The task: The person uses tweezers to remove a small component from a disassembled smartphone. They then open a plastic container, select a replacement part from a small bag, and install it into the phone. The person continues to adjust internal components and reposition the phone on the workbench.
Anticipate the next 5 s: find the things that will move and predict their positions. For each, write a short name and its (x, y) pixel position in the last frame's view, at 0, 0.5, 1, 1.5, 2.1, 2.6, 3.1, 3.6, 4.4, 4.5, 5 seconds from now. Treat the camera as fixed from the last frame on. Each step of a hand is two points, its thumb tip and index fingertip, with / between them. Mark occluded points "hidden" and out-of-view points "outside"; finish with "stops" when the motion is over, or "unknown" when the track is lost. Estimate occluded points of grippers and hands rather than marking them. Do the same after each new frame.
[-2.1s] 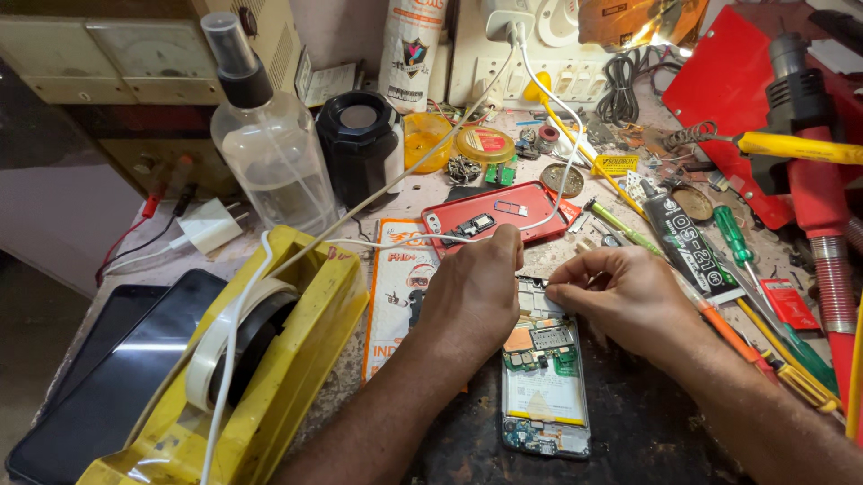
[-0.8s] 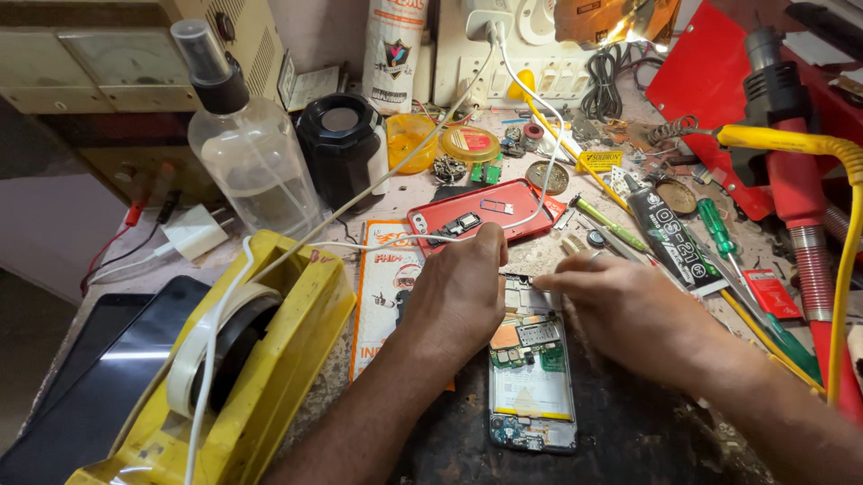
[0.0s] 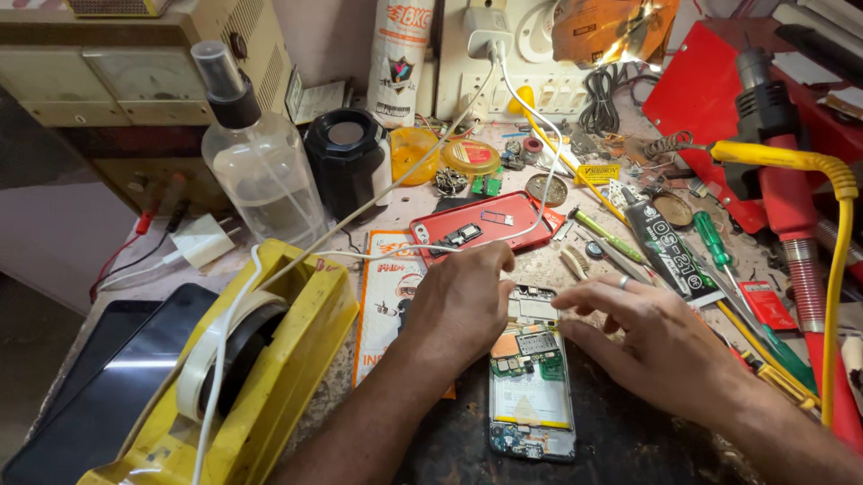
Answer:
opened smartphone with exposed battery: (530, 370) (530, 370) (530, 370) (530, 370) (530, 370) (530, 370) (558, 369) (548, 335) (539, 307) stops
green phone motherboard: (526, 352) (526, 352) (524, 353) (531, 292) (531, 293) (529, 297) (524, 294) (541, 282) (552, 235) (554, 233) (543, 234)
left hand: (512, 285)/(505, 269) (538, 287)/(526, 281) (498, 241)/(500, 238) (495, 234)/(483, 238) (510, 267)/(502, 261) (499, 274)/(486, 262) (625, 429)/(510, 278) (565, 355)/(502, 245) (528, 231)/(529, 241) (518, 226)/(537, 247) (509, 225)/(531, 245)
right hand: (568, 326)/(559, 294) (571, 338)/(564, 309) (541, 386)/(528, 341) (552, 287)/(544, 278) (548, 283)/(544, 280) (543, 290)/(538, 280) (546, 293)/(538, 280) (566, 267)/(548, 258) (594, 244)/(584, 216) (593, 244)/(585, 215) (586, 248)/(578, 219)

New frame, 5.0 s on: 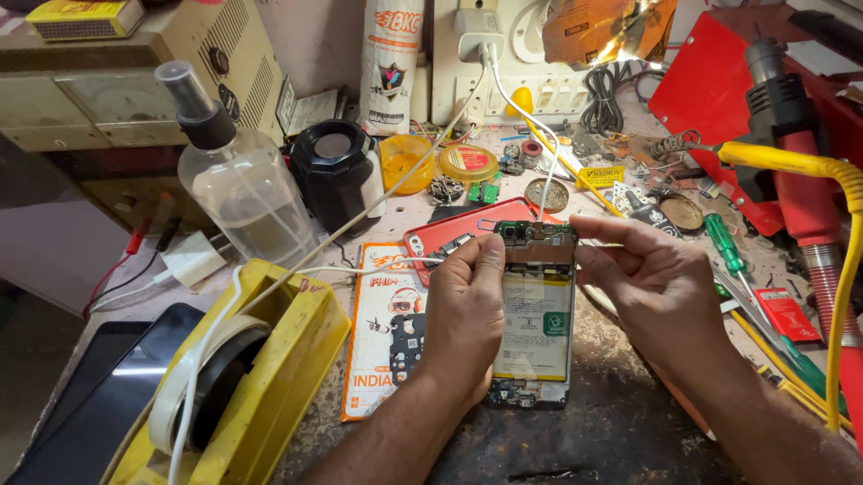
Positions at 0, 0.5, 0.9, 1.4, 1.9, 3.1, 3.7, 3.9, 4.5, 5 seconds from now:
opened smartphone with exposed battery: (534, 318) (543, 323) (543, 323) (542, 323) (542, 323) (543, 323) (538, 323) (539, 324) (538, 335) (531, 339)
green phone motherboard: (537, 244) (546, 246) (547, 246) (547, 247) (547, 247) (549, 249) (541, 252) (540, 252) (537, 261) (530, 265)
left hand: (497, 237)/(523, 257) (510, 242)/(536, 253) (510, 243)/(534, 252) (511, 242)/(537, 250) (511, 241)/(537, 250) (529, 243)/(543, 255) (526, 247)/(533, 245) (526, 248)/(532, 246) (546, 264)/(527, 253) (529, 261)/(524, 262)
right hand: (581, 258)/(572, 227) (587, 238)/(585, 230) (586, 243)/(587, 233) (590, 240)/(590, 235) (586, 244)/(586, 239) (595, 240)/(583, 228) (586, 260)/(568, 227) (590, 258)/(568, 225) (573, 269)/(553, 237) (566, 267)/(544, 245)

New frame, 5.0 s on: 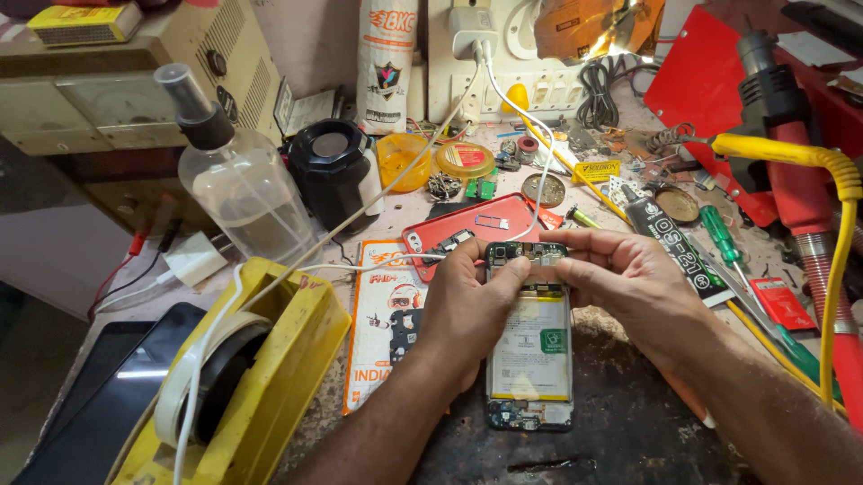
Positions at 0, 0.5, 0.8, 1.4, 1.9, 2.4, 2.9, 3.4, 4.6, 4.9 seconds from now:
opened smartphone with exposed battery: (529, 335) (532, 318) (535, 317) (536, 314) (546, 306) (574, 285) (550, 298) (548, 306) stops
green phone motherboard: (527, 263) (527, 248) (528, 247) (530, 245) (544, 241) (576, 248) (545, 237) stops
left hand: (526, 259)/(521, 260) (525, 252)/(513, 248) (525, 252)/(512, 250) (526, 251)/(519, 244) (545, 255)/(541, 242) (577, 264)/(567, 237) (545, 248)/(544, 229) (539, 249)/(542, 233) (531, 246)/(537, 234) (520, 239)/(543, 236)
right hand: (563, 265)/(541, 243) (571, 268)/(549, 230) (564, 271)/(557, 223) (570, 270)/(554, 224) (588, 264)/(562, 234) (613, 255)/(595, 219) (578, 264)/(557, 229) (571, 267)/(553, 226) (564, 266)/(555, 205) (564, 270)/(561, 201)

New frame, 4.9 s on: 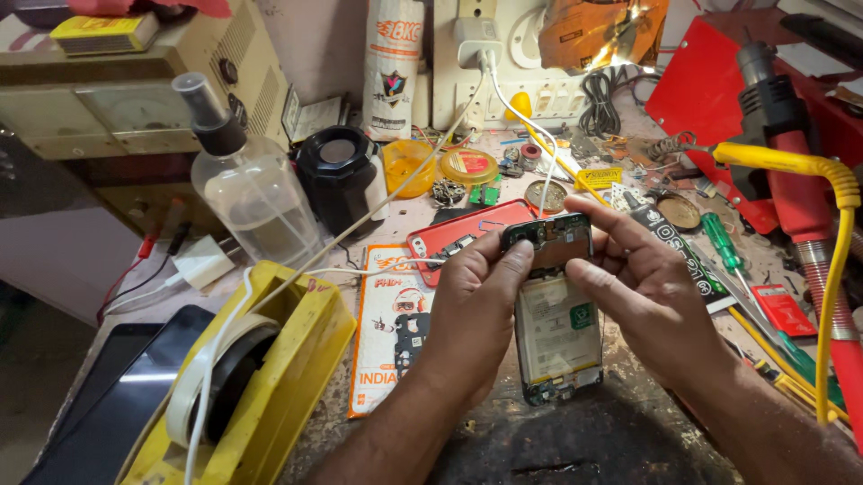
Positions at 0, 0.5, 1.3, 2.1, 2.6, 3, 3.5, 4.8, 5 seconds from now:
opened smartphone with exposed battery: (554, 310) (562, 314) (551, 285) (563, 291) (566, 291) (571, 292) (574, 297) stops
green phone motherboard: (547, 241) (560, 248) (520, 217) (523, 220) (524, 216) (529, 216) (534, 219) stops
left hand: (527, 243)/(549, 240) (539, 250)/(564, 248) (509, 231)/(507, 186) (518, 230)/(513, 184) (529, 235)/(513, 181) (536, 241)/(517, 178) (543, 245)/(524, 181) (526, 234)/(523, 181) (526, 235)/(523, 182)
right hand: (570, 273)/(567, 205) (561, 278)/(569, 206) (535, 330)/(544, 243) (561, 333)/(549, 246) (567, 329)/(555, 245) (564, 334)/(554, 249) (568, 339)/(560, 252) (619, 308)/(558, 244) (602, 308)/(559, 247)

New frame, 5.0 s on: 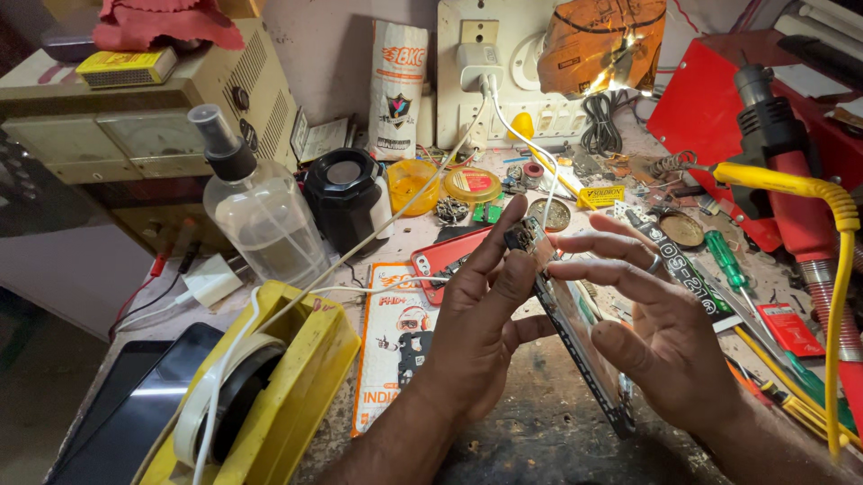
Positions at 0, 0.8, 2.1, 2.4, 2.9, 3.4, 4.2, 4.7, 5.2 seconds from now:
opened smartphone with exposed battery: (573, 321) (568, 325) (578, 334) (572, 328) (574, 338) (571, 331) (582, 336) (571, 359) (558, 373)
green phone motherboard: (531, 241) (532, 249) (548, 253) (534, 250) (536, 253) (534, 249) (536, 251) (550, 271) (541, 286)
left hand: (521, 260)/(518, 207) (532, 268)/(522, 210) (544, 281)/(539, 218) (513, 264)/(527, 212) (514, 266)/(530, 216) (518, 265)/(526, 210) (515, 268)/(528, 216) (500, 266)/(561, 270) (554, 302)/(571, 298)
right hand: (593, 333)/(554, 272) (588, 368)/(559, 278) (586, 289)/(576, 269) (590, 291)/(569, 266) (591, 292)/(568, 272) (595, 296)/(566, 267) (595, 305)/(568, 273) (602, 283)/(582, 245) (589, 305)/(563, 266)

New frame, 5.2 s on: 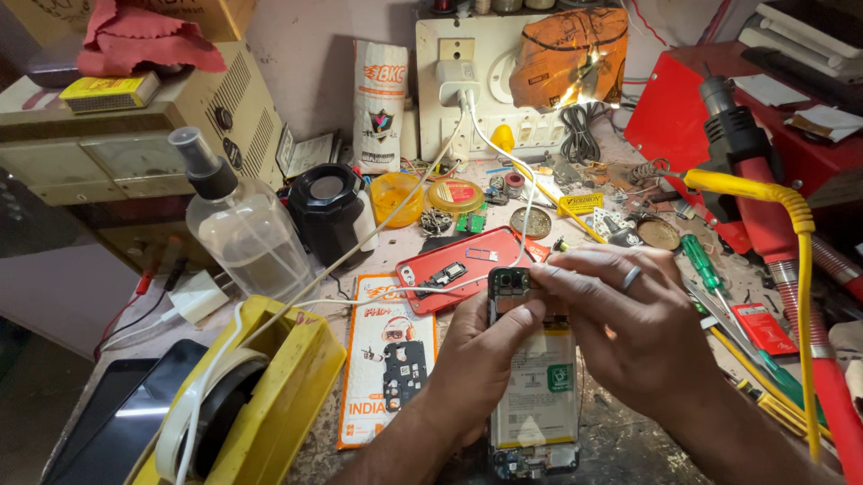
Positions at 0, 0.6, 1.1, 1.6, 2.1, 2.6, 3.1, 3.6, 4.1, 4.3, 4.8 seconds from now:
opened smartphone with exposed battery: (534, 373) (483, 327) (562, 376) (538, 403) (509, 452) stops
green phone motherboard: (522, 290) (445, 263) (505, 319) (493, 346) (478, 355) (464, 364) stops
black motherboard cover plate: (405, 375) (405, 375) (405, 375) (405, 375) (396, 391) (400, 379) (393, 384) (398, 375) (424, 364) (447, 345) (469, 318)
left hand: (536, 305)/(553, 300) (457, 265)/(473, 258) (434, 229)/(449, 229) (356, 210)/(393, 197) (332, 203)/(375, 192) (366, 212)/(392, 204) (402, 224)/(414, 223) (405, 225)/(415, 221) (417, 231)/(424, 229) (456, 255)/(444, 261) (462, 307)/(460, 303)
right hand: (570, 307)/(542, 269) (526, 354)/(542, 314) (575, 433)/(594, 372) (561, 444)/(572, 389) (413, 434)/(401, 327) (423, 414)/(405, 314) (416, 408)/(394, 331) (428, 400)/(409, 318) (455, 398)/(433, 316) (470, 373)/(454, 288) (493, 323)/(481, 271)

